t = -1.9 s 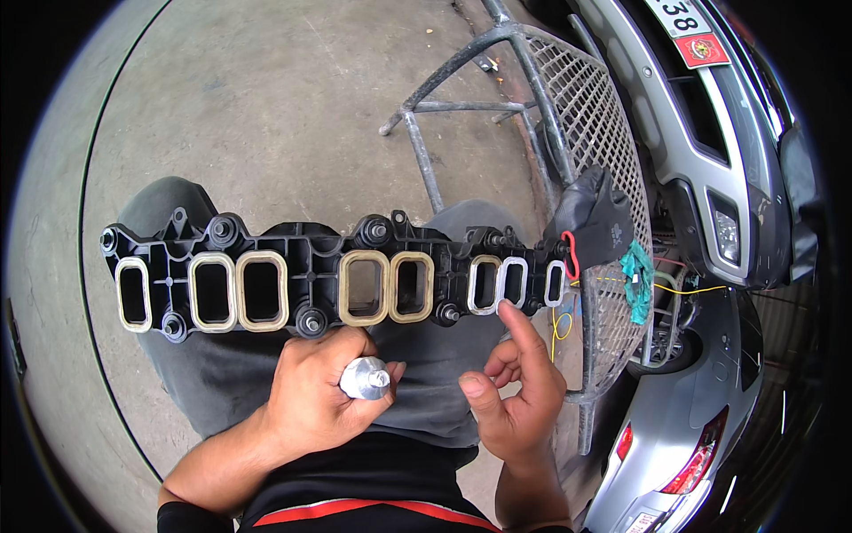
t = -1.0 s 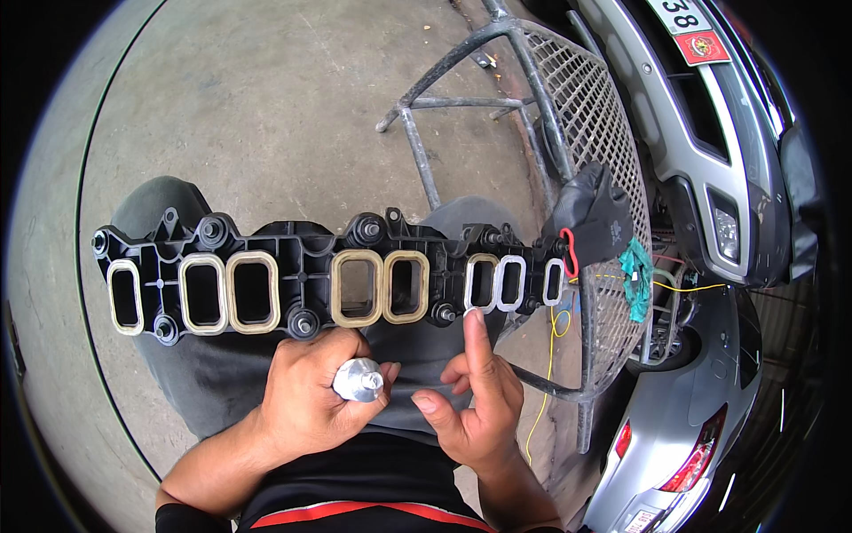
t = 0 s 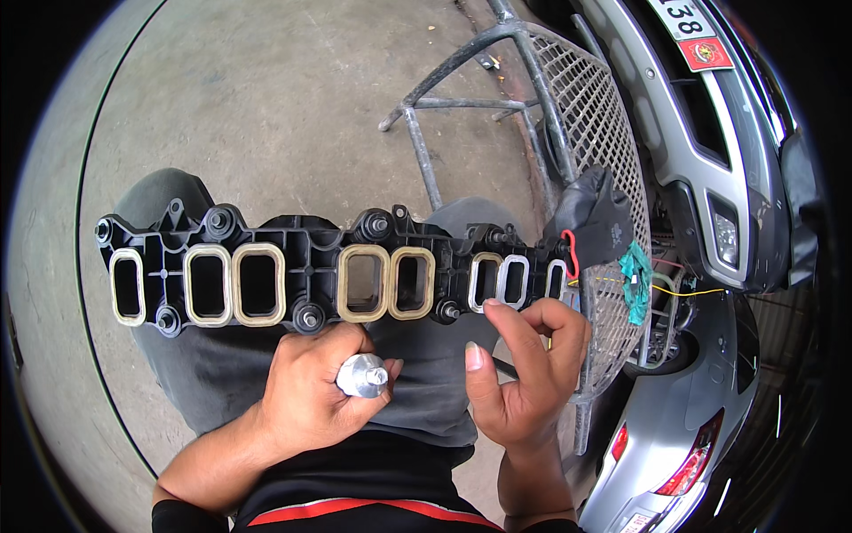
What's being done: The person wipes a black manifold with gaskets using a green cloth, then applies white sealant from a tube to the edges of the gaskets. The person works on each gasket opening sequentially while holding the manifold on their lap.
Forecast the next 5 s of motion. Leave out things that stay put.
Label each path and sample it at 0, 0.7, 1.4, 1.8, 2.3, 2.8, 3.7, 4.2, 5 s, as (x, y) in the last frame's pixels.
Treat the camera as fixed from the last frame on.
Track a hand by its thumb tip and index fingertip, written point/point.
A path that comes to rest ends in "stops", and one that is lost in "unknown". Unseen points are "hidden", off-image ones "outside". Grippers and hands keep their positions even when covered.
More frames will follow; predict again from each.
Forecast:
left hand: (392, 371)/(361, 370) (395, 375)/(362, 371) (385, 372)/(358, 375) (387, 372)/(358, 373) (392, 372)/(357, 371) (394, 375)/(357, 373) (386, 372)/(357, 372) (393, 371)/(359, 370) (391, 394)/(364, 374)
right hand: (468, 353)/(491, 305) (469, 349)/(488, 313) (471, 345)/(488, 313) (470, 346)/(493, 310) (456, 354)/(494, 260) (448, 351)/(480, 261) (454, 336)/(493, 261) (460, 346)/(520, 268) (397, 494)/(402, 376)

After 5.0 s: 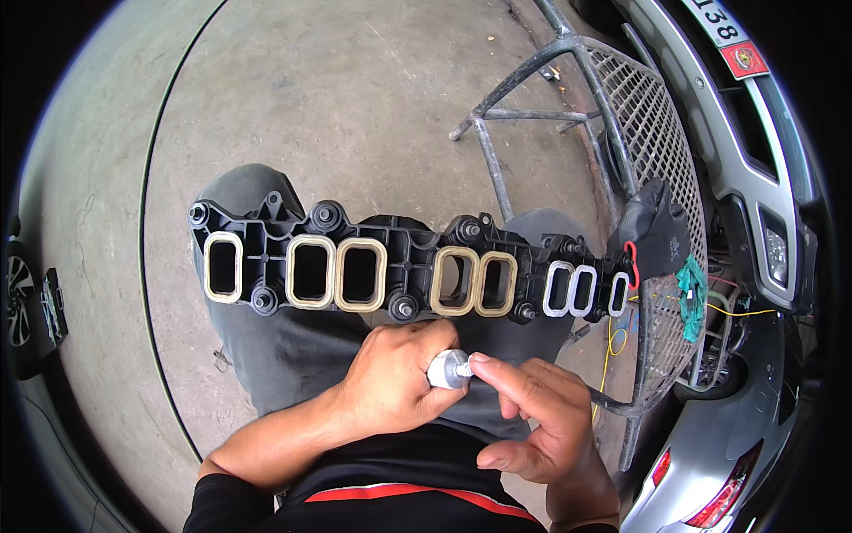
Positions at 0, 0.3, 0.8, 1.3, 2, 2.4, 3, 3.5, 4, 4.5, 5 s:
silver sealant tube: (447, 369) (447, 362) (434, 361) stops
left hand: (461, 381)/(439, 360) (466, 363)/(439, 360) (458, 361)/(431, 363) (458, 364)/(433, 365) (459, 366)/(434, 365) (459, 364)/(433, 365) (459, 362)/(433, 363) (458, 364)/(433, 363) (457, 363)/(433, 363) (465, 363)/(433, 360) (466, 363)/(431, 361)
right hand: (461, 470)/(479, 359) (465, 470)/(479, 369) (547, 341)/(597, 264) (526, 338)/(573, 265) (516, 346)/(557, 265) (518, 348)/(560, 276) (522, 334)/(568, 270) (525, 321)/(574, 268) (519, 337)/(564, 269) (532, 332)/(580, 270) (531, 330)/(576, 270)

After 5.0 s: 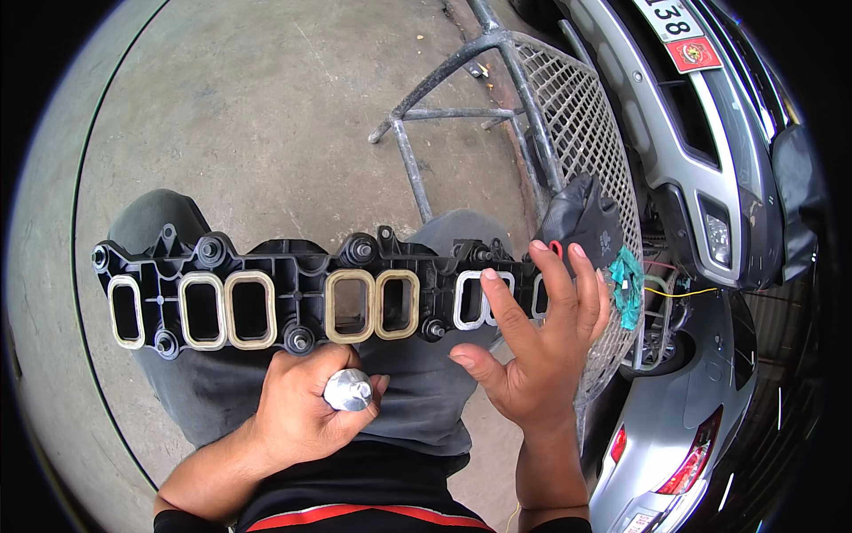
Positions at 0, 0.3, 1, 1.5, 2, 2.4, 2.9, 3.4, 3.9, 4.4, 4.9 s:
silver sealant tube: (346, 390) (345, 391) (343, 392) (343, 390) (341, 387) (117, 505) (324, 368) (329, 374) (325, 377) (316, 368) (300, 369)
left hand: (384, 389)/(348, 390) (383, 387)/(347, 389) (373, 388)/(343, 393) (383, 388)/(347, 390) (373, 383)/(345, 389) (169, 483)/(135, 461) (349, 373)/(328, 366) (349, 382)/(327, 373) (349, 389)/(327, 375) (347, 369)/(317, 376) (339, 368)/(310, 373)
right hand: (447, 352)/(493, 283) (446, 354)/(491, 283) (452, 353)/(497, 286) (448, 359)/(492, 295) (454, 368)/(492, 300) (613, 349)/(590, 280) (475, 448)/(359, 356) (402, 473)/(366, 356) (382, 479)/(348, 367) (408, 494)/(363, 387) (394, 377)/(430, 264)

